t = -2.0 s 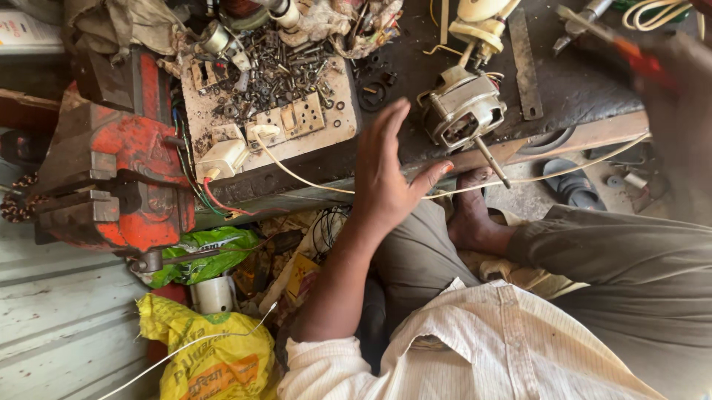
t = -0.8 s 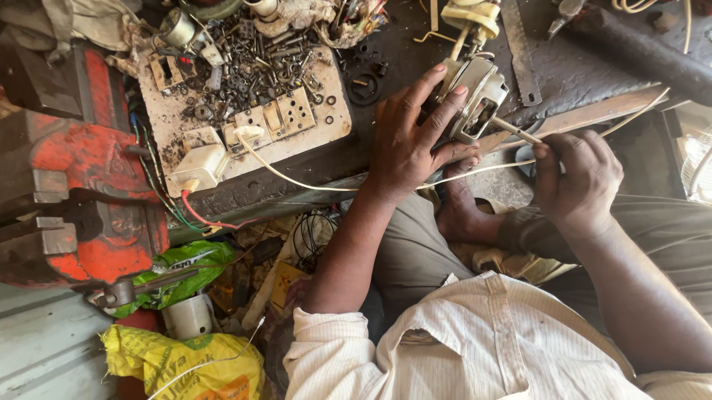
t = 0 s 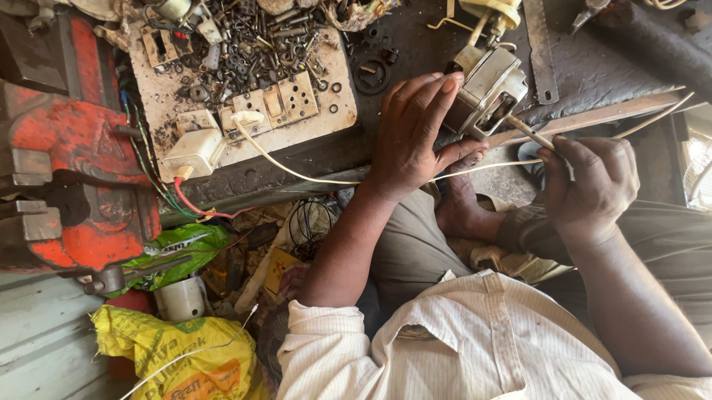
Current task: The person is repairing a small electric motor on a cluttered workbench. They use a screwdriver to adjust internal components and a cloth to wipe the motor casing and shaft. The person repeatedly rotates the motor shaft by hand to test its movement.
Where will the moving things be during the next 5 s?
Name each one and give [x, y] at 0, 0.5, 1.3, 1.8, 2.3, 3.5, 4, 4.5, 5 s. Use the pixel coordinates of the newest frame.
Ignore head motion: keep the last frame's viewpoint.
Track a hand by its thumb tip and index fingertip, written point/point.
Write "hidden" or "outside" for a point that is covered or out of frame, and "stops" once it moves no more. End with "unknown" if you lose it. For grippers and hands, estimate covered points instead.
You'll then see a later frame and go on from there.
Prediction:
left hand: [485, 149]/[448, 82] [484, 148]/[449, 86] [481, 151]/[446, 89] [484, 152]/[449, 89] [485, 152]/[443, 87] [506, 121]/[436, 35] [470, 149]/[480, 22] [482, 147]/[465, 21] [480, 137]/[460, 25]
right hand: [546, 144]/[561, 143] [567, 139]/[555, 155] [568, 138]/[557, 152] [555, 146]/[569, 147] [534, 163]/[518, 186] [475, 213]/[474, 202] [486, 223]/[479, 210] [486, 229]/[480, 216] [476, 236]/[472, 218]

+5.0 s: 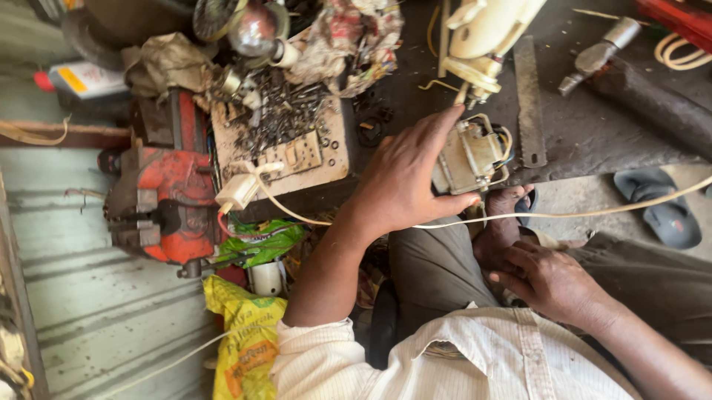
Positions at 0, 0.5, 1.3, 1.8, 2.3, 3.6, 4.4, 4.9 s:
small metal electric motor: [471, 156] [473, 155] [474, 153] [465, 157] [472, 162] [485, 158] [494, 146] [494, 146]
dirty beige cloth rag: [169, 67] [169, 67] [169, 67] [169, 67] [169, 67] [169, 67] [194, 63] [205, 61]
left hand: [472, 199]/[452, 103] [479, 201]/[446, 101] [476, 204]/[448, 98] [470, 192]/[445, 124] [487, 193]/[443, 130] [476, 209]/[456, 150] [356, 121]/[306, 74] [182, 60]/[158, 55]
right hand: [495, 280]/[500, 259] [490, 290]/[494, 270] [514, 279]/[513, 259] [512, 282]/[506, 257] [509, 283]/[503, 257] [501, 290]/[506, 261] [493, 272]/[495, 248] [516, 278]/[514, 249]

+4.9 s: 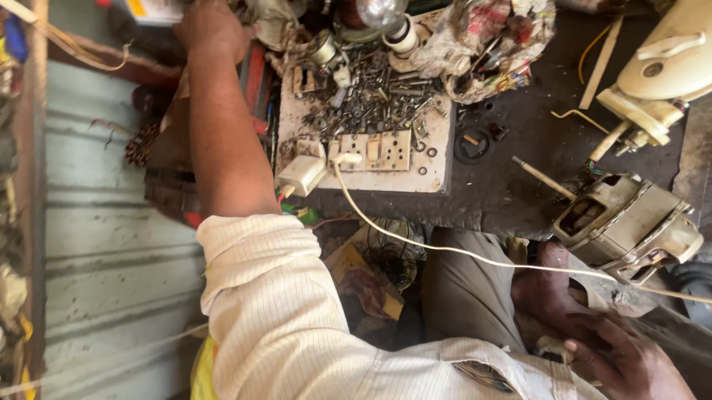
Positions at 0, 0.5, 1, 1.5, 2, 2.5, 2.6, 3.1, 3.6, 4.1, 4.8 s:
small metal electric motor: [629, 226] [629, 226] [629, 226] [629, 226] [629, 226] [629, 226] [629, 226] [648, 240] [646, 236] [640, 225] [636, 238]
dirty beige cloth rag: [265, 17] [256, 28] [241, 50] [206, 99] [321, 221] [568, 249] [588, 222] [638, 242] [653, 242] [635, 232] [647, 238]
left hand: [242, 11]/outside outside unknown
right hand: [569, 345]/[572, 312] [549, 354]/[560, 328] [560, 374]/[575, 351] [570, 384]/[586, 360] [561, 388]/[576, 359] outside/[580, 374] outside/[603, 385] outside outside outside [707, 379]/outside

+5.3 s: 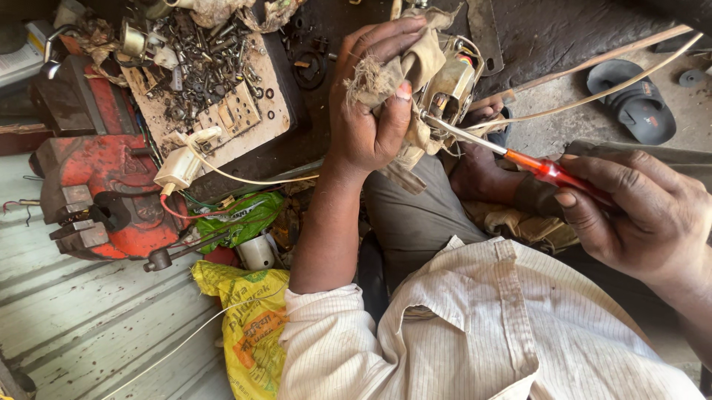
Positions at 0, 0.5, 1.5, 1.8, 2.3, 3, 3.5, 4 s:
small metal electric motor: [448, 84] [446, 87] [453, 93] [458, 93] [459, 89] [462, 87] [466, 83] [471, 80]
dirty beige cloth rag: [403, 80] [402, 80] [405, 100] [415, 99] [419, 94] [412, 94] [418, 89] [431, 91]
red-handled screwdriver: [534, 166] [537, 163] [543, 156] [552, 156] [551, 153] [586, 151] [604, 161] [600, 173]
left hand: [405, 81]/[415, 36] [402, 81]/[414, 38] [432, 165]/[423, 48] [451, 171]/[430, 39] [452, 156]/[438, 40] [423, 156]/[421, 42] [452, 156]/[430, 34] [459, 153]/[439, 34]
right hand: [558, 191]/[575, 162] [556, 187]/[577, 159] [580, 186]/[587, 146] [576, 184]/[598, 143] [564, 181]/[590, 155] [621, 178]/[622, 184] [610, 187]/[622, 183] [606, 207]/[597, 194]

